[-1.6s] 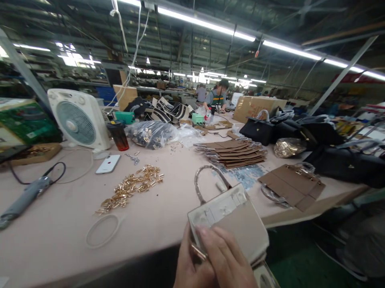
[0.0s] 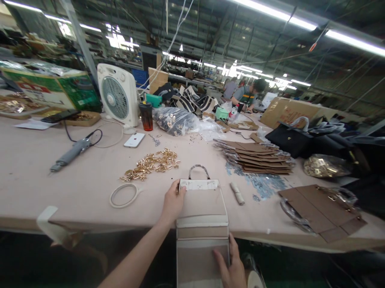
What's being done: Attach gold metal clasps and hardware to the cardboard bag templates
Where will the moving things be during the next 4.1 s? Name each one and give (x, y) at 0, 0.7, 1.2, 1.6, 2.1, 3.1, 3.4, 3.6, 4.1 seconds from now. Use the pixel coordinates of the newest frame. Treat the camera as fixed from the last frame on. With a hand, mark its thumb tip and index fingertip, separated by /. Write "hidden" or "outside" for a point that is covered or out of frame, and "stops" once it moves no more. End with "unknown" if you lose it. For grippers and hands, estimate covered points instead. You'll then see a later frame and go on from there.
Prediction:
beige bag panel with handle: (203, 229) (199, 234) (198, 233) (199, 226) (202, 227) (195, 235) (195, 234) (194, 233) (197, 231)
small silver backing plate: hidden hidden hidden hidden (257, 193) (199, 192) stops
left hand: (184, 187)/(184, 180) (184, 195)/(185, 182) (201, 198)/(201, 190) (203, 196)/(205, 194) (203, 197)/(203, 190) (202, 199)/(201, 190) stops
right hand: (219, 249)/(227, 233) (206, 206)/(204, 197) (206, 205)/(202, 197) (208, 207)/(205, 195) (258, 195)/(255, 190) (202, 193)/(200, 192) (202, 193)/(199, 191) (202, 193)/(199, 192) (205, 193)/(202, 188)

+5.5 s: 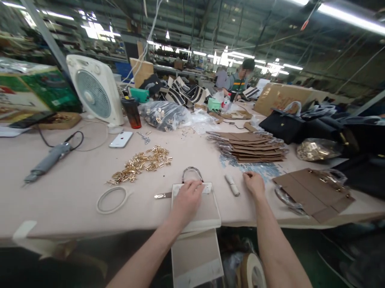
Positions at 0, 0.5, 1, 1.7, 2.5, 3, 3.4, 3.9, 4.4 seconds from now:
small silver backing plate: (245, 175) (223, 183) (214, 189) (210, 190) stops
left hand: (199, 196)/(208, 187) (211, 195)/(209, 190) (212, 193)/(208, 191) (211, 198)/(208, 188) (209, 195)/(209, 187) (213, 195)/(210, 185) (212, 195)/(209, 186) (198, 202)/(198, 187) (180, 199)/(180, 193)
right hand: (245, 174)/(244, 174) (225, 184)/(223, 180) (216, 187)/(216, 184) (212, 188)/(211, 188) (211, 188)/(211, 183) (273, 186)/(271, 185) (261, 181)/(263, 182) stops

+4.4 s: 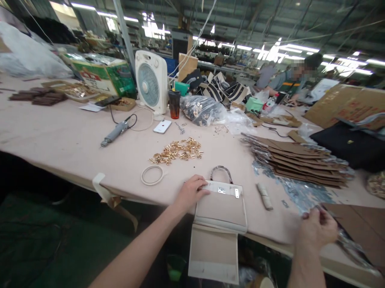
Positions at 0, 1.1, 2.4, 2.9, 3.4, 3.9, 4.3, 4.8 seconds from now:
beige bag panel with handle: (218, 226) (212, 221) (212, 221) (212, 220) (212, 222) (218, 224) (222, 223) (219, 227)
gray cylindrical pressing tool: (264, 196) (264, 196) (264, 196) (264, 196) (264, 196) (264, 196) (264, 196) (272, 193)
small silver backing plate: (304, 215) (204, 187) (204, 187) (204, 187) (205, 187) (208, 186) stops
left hand: (209, 192)/(210, 187) (213, 196)/(210, 183) (210, 194)/(209, 183) (213, 195)/(210, 185) (214, 196)/(210, 184) (214, 193)/(211, 181) (215, 194)/(216, 183) (238, 210)/(242, 197)
right hand: (310, 206)/(312, 202) (209, 183)/(208, 185) (208, 186)/(207, 185) (208, 187)/(206, 185) (208, 186)/(206, 183) (226, 188)/(227, 178) (272, 189)/(277, 184) (288, 188)/(275, 182)

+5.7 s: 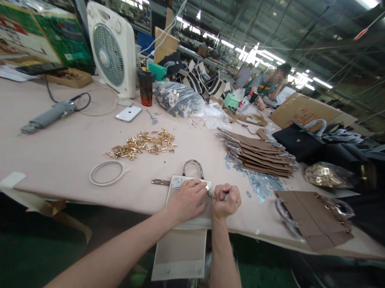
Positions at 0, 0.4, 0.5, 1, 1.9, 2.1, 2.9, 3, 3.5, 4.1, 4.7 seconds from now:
gray cylindrical pressing tool: (219, 194) (221, 196) (218, 194) (224, 195) (220, 207) (223, 211) (235, 191) (230, 197) (216, 194) (214, 186) (216, 184)
left hand: (205, 203)/(210, 192) (206, 204)/(210, 190) (205, 204)/(209, 191) (207, 196)/(210, 184) (206, 188)/(208, 184) (209, 188)/(211, 179) (208, 187)/(210, 182) (208, 187)/(209, 182) (208, 185)/(210, 182) (210, 197)/(209, 183) (212, 199)/(209, 182)
right hand: (233, 188)/(225, 194) (238, 189)/(230, 196) (233, 186)/(225, 193) (245, 189)/(235, 194) (208, 190)/(207, 186) (213, 190)/(211, 188) (227, 181)/(224, 184) (241, 182)/(233, 190) (232, 189)/(222, 196) (223, 169)/(216, 178) (229, 163)/(224, 172)

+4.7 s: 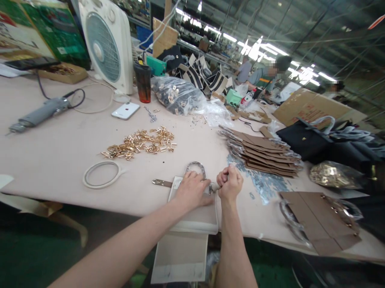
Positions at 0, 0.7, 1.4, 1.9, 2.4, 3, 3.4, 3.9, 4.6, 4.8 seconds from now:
beige bag panel with handle: (188, 230) (186, 230) (186, 229) (183, 224) (184, 226) (182, 226) stops
gray cylindrical pressing tool: (218, 186) (214, 190) (244, 206) (208, 199) (212, 198) (208, 196) (205, 195) (199, 189) (201, 183) (198, 184)
left hand: (213, 201)/(210, 184) (212, 201)/(210, 184) (197, 191)/(203, 176) (195, 187)/(198, 180) (194, 191)/(197, 189) (193, 191)/(199, 185) (193, 191)/(198, 185) (193, 192)/(198, 187) (195, 191)/(195, 187) (193, 189)/(195, 186)
right hand: (232, 164)/(226, 174) (229, 175)/(223, 188) (268, 197)/(258, 207) (226, 188)/(219, 201) (231, 186)/(223, 197) (225, 186)/(217, 197) (222, 186)/(214, 198) (209, 175)/(204, 188) (211, 157)/(207, 168) (206, 161)/(202, 173)

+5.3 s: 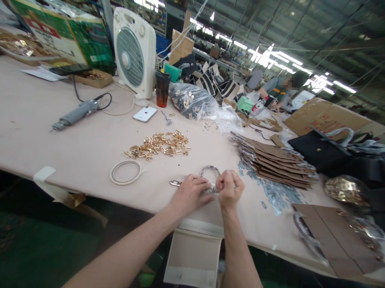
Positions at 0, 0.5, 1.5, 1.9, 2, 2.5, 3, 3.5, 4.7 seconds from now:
gray cylindrical pressing tool: (217, 189) (220, 190) (218, 185) (213, 188) (215, 189) (216, 190) (230, 194) (216, 199) (211, 197)
left hand: (214, 199)/(214, 190) (214, 199)/(215, 189) (213, 202)/(213, 189) (213, 199)/(211, 191) (212, 198)/(211, 192) (213, 200)/(211, 192) (208, 203)/(211, 180) (198, 195)/(202, 180) (197, 186)/(201, 183)
right hand: (231, 172)/(226, 185) (231, 174)/(227, 187) (228, 163)/(226, 175) (217, 166)/(215, 179) (216, 173)/(214, 186) (220, 177)/(218, 191) (247, 181)/(240, 193) (225, 181)/(219, 192) (201, 191)/(200, 191)

